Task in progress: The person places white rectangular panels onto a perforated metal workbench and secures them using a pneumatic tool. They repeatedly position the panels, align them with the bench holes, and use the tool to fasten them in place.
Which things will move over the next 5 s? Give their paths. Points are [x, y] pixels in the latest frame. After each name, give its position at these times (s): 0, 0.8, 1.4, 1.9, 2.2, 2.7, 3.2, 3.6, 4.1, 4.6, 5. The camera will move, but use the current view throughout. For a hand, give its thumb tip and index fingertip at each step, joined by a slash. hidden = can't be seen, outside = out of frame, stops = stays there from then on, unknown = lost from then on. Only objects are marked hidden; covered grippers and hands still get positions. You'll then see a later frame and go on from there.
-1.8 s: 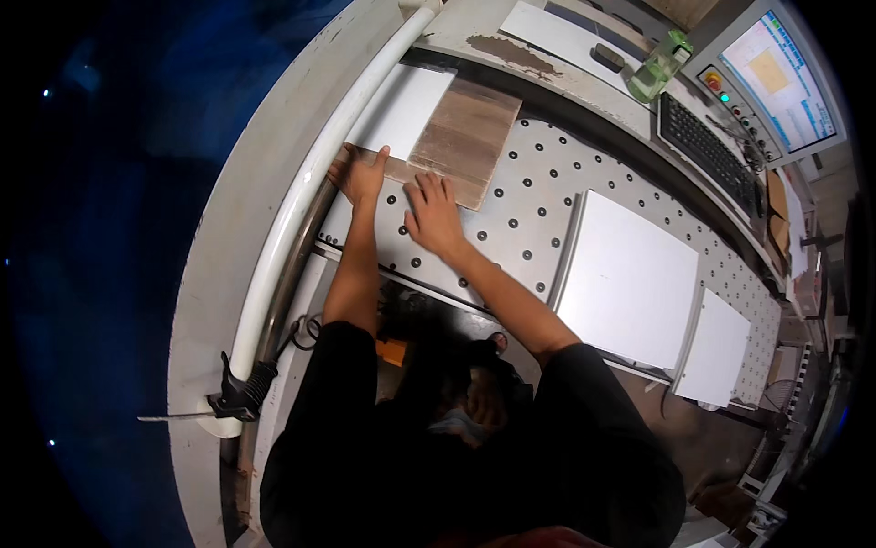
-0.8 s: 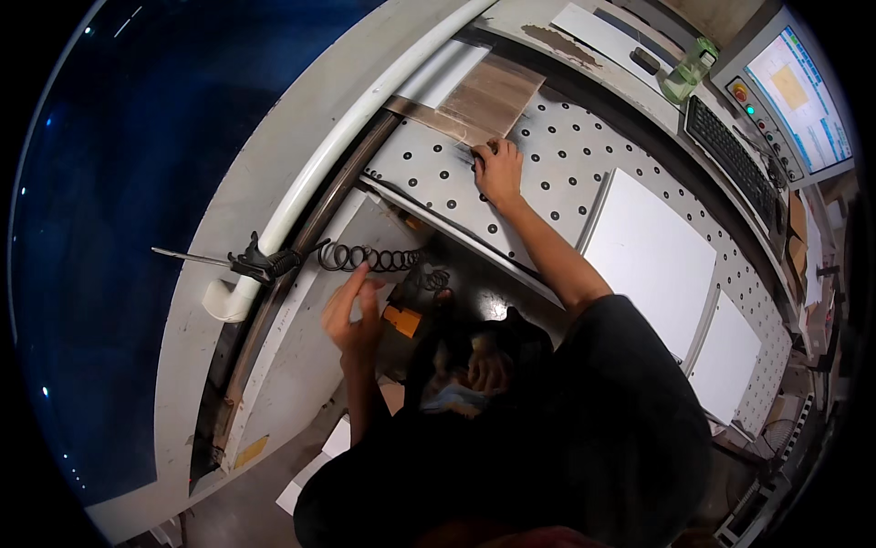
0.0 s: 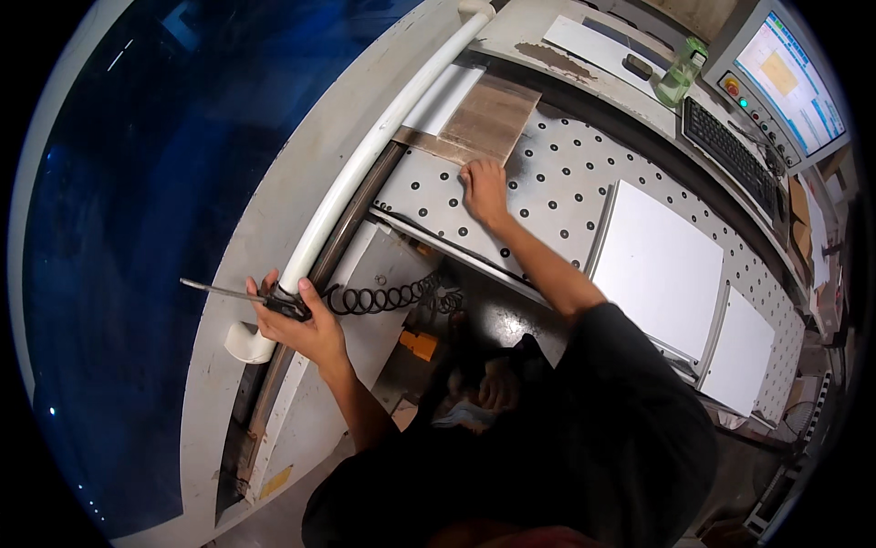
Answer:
black air blow gun: [283, 304] [514, 315] [529, 321] [535, 317] [539, 317] [539, 310] [541, 310] [540, 312] [518, 302] [544, 330] [609, 289]
left hand: [300, 284]/[249, 283] [530, 323]/[532, 307] [545, 330]/[543, 321] [554, 326]/[551, 316] [557, 326]/[554, 317] [558, 319]/[554, 310] [560, 318]/[556, 311] [558, 319]/[553, 312] [537, 309]/[528, 304] [561, 336]/[563, 332] [619, 322]/[621, 253]
right hand: [466, 174]/[464, 171] [603, 239]/[598, 236] [624, 254]/[615, 253] [621, 255]/[616, 246] [618, 258]/[612, 247] [614, 261]/[606, 252] [613, 259]/[608, 247] [612, 260]/[610, 246] [612, 259]/[606, 252] [622, 258]/[616, 252] [588, 292]/[609, 268]

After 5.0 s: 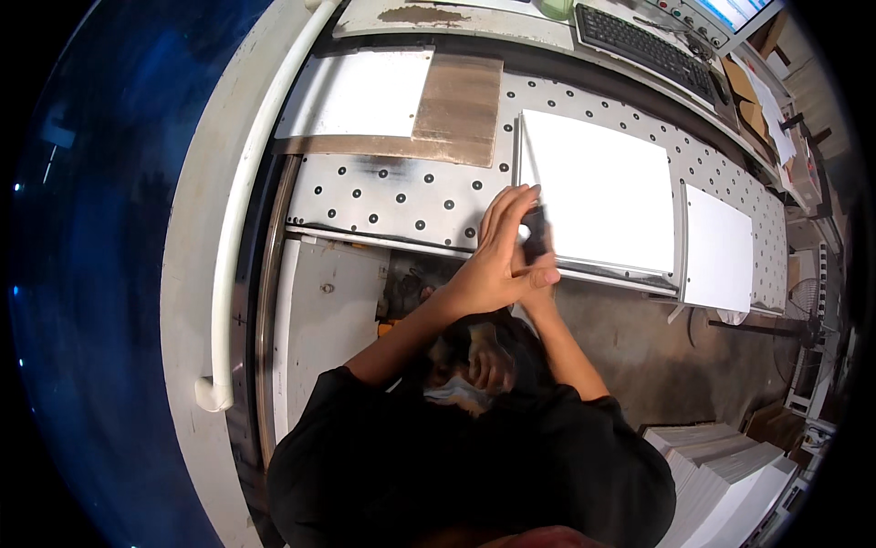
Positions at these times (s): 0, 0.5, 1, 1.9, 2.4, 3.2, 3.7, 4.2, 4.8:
black air blow gun: [534, 230] [528, 256] [515, 244] [388, 217] [332, 204] [206, 290] [221, 345] stops
white rectangular panel: [356, 93] [354, 93] [384, 135] [385, 162] [385, 162] [385, 162] [385, 162] [390, 162] [440, 173]
left hand: [549, 264]/[528, 189] [407, 129]/[379, 106] [444, 201]/[417, 164] [416, 215]/[409, 201] [339, 190]/[351, 196] [226, 269]/[200, 260] [234, 349]/[186, 387] [336, 200]/[303, 185] [370, 239]/[348, 222]
right hand: [513, 239]/[531, 207] [517, 276]/[513, 267] [505, 256]/[513, 248] [449, 250]/[453, 204] [553, 170]/[547, 169] [553, 172]/[546, 171] [551, 171]/[545, 170] [446, 235]/[464, 199] [509, 220]/[515, 206]

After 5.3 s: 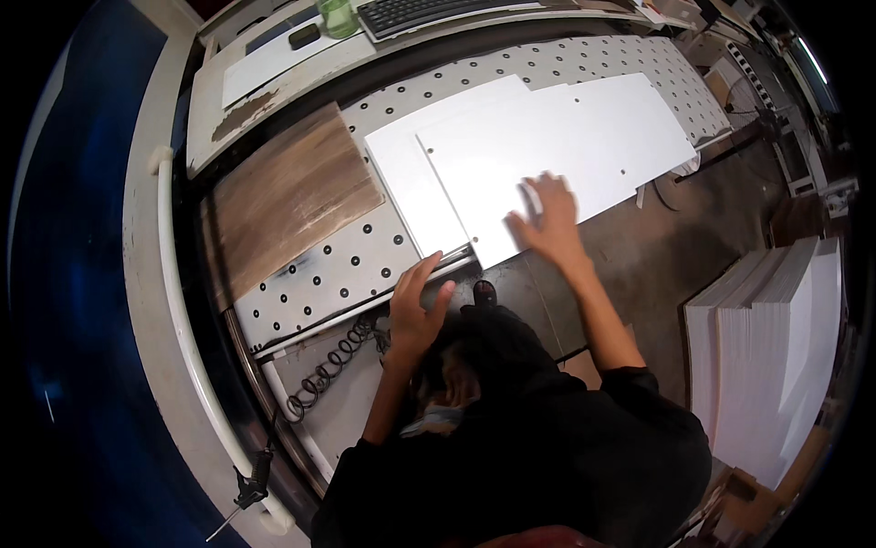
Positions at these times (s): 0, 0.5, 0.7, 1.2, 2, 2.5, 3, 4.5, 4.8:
white rectangular panel: [513, 171] [547, 150] [547, 142] [594, 133] [626, 128] stops
white rectangular panel: [413, 178] [413, 178] [413, 178] [413, 178] [413, 178] [413, 178] [413, 178] [241, 246] [231, 229]
left hand: [452, 283]/[439, 258] [446, 278]/[440, 263] [443, 269]/[439, 255] [434, 276]/[433, 264] [412, 275]/[408, 265] [302, 251]/[268, 257] [288, 243]/[254, 249] [268, 283]/[246, 303] [256, 259]/[234, 282]
right hand: [513, 217]/[529, 182] [525, 184]/[547, 154] [489, 207]/[499, 166] [555, 159]/[560, 131] [595, 151]/[599, 128] [597, 151]/[600, 126] [581, 138]/[589, 129] [343, 279]/[334, 247] [343, 279]/[334, 248]

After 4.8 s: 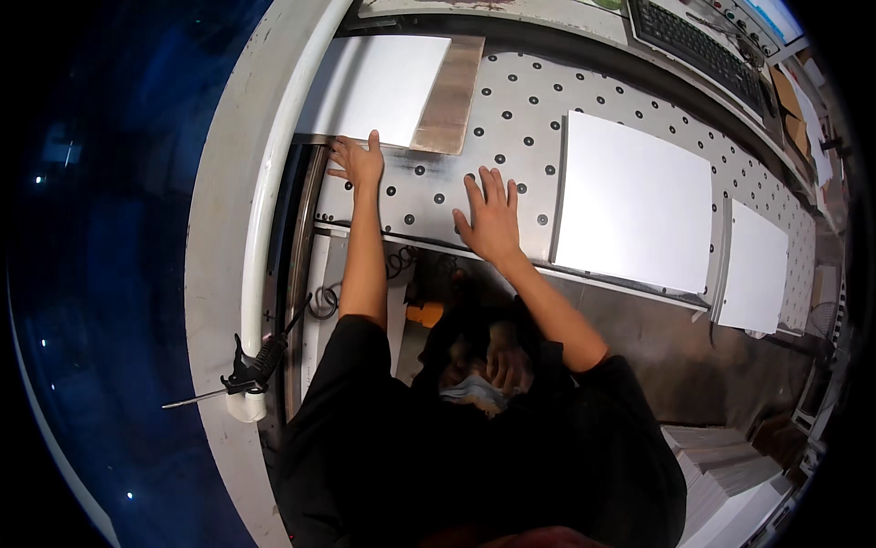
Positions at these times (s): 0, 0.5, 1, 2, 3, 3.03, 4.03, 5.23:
white rectangular panel: [372, 89] [362, 75] [360, 77] [358, 70] [361, 63] [360, 64] [360, 79] [341, 81]
left hand: [377, 132]/[336, 138] [357, 116]/[322, 118] [354, 118]/[315, 130] [352, 124]/[311, 131] [353, 126]/[313, 134] [352, 126]/[313, 134] [362, 118]/[320, 124] [390, 208]/[372, 188]
right hand: [459, 212]/[472, 178] [458, 213]/[472, 178] [460, 212]/[474, 178] [420, 159]/[414, 122] [376, 160]/[372, 126] [376, 161]/[372, 126] [401, 189]/[394, 159] [419, 224]/[415, 197]

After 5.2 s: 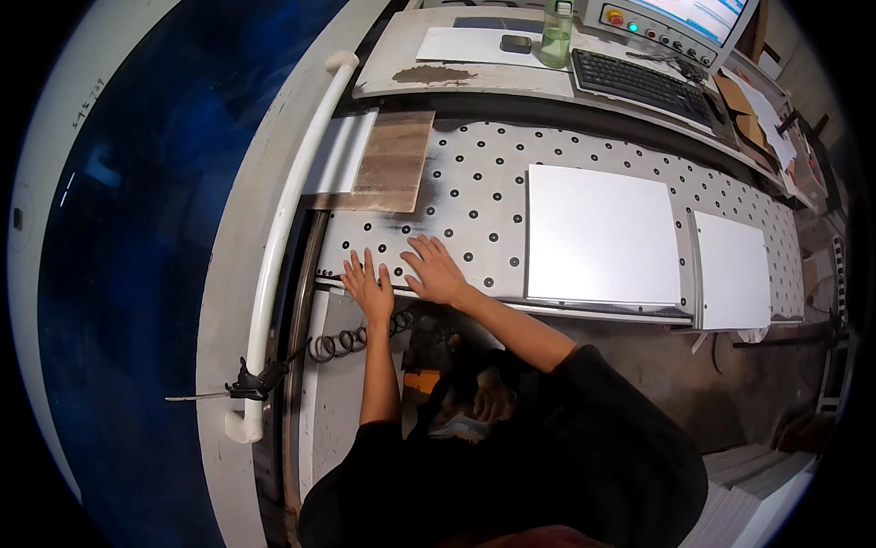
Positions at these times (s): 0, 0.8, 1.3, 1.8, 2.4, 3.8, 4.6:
black air blow gun: [255, 381] [255, 381] [250, 383] [368, 323] [457, 342] [457, 329] [461, 331]
left hand: [382, 267]/[367, 249] [371, 304]/[361, 286] [261, 366]/[219, 392] [395, 314]/[348, 287] [291, 318]/[299, 259] [364, 283]/[340, 313] [379, 283]/[368, 304]
right hand: [408, 279]/[404, 254] [410, 278]/[405, 255] [413, 278]/[406, 257] [391, 349]/[371, 304] [450, 362]/[442, 347] [454, 350]/[451, 339] [457, 346]/[456, 335]

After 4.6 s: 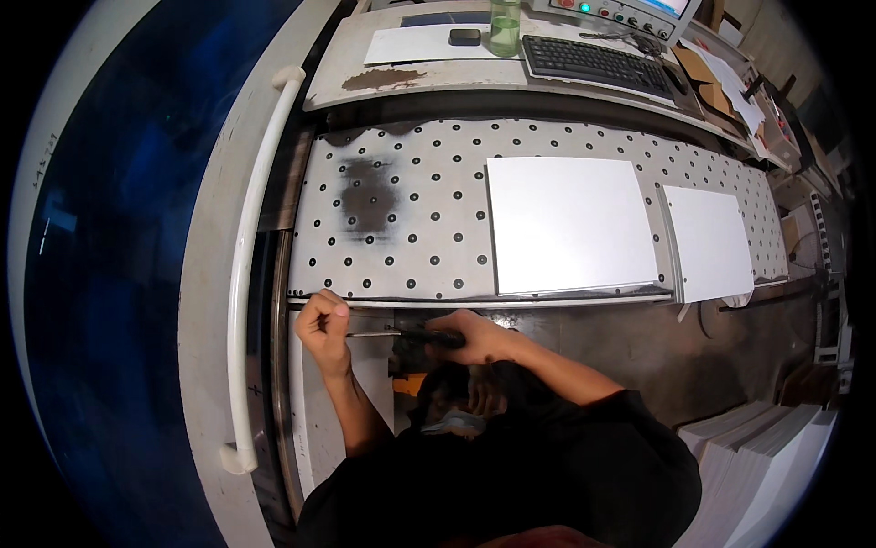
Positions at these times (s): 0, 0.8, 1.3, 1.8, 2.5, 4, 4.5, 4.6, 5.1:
black air blow gun: [434, 337] [453, 328] [601, 228] [513, 288] [482, 216] [535, 297] [548, 339] [577, 307] [537, 270]
white rectangular panel: [295, 172] [295, 172] [295, 172] [340, 166] [358, 211] [370, 223] stops
left hand: [343, 302]/[336, 323] [365, 291]/[342, 321] [356, 191]/[346, 183] [370, 171]/[353, 158] [406, 224]/[390, 203] [412, 244]/[400, 222] [414, 245]/[403, 224] [413, 245]/[403, 224] [461, 277]/[442, 240]
right hand: [432, 353]/[431, 342] [441, 349]/[447, 344] [579, 231]/[568, 241] [493, 300]/[504, 319] [465, 231]/[485, 238] [518, 307]/[531, 312] [534, 348]/[553, 357] [554, 319]/[569, 334] [513, 282]/[528, 278]

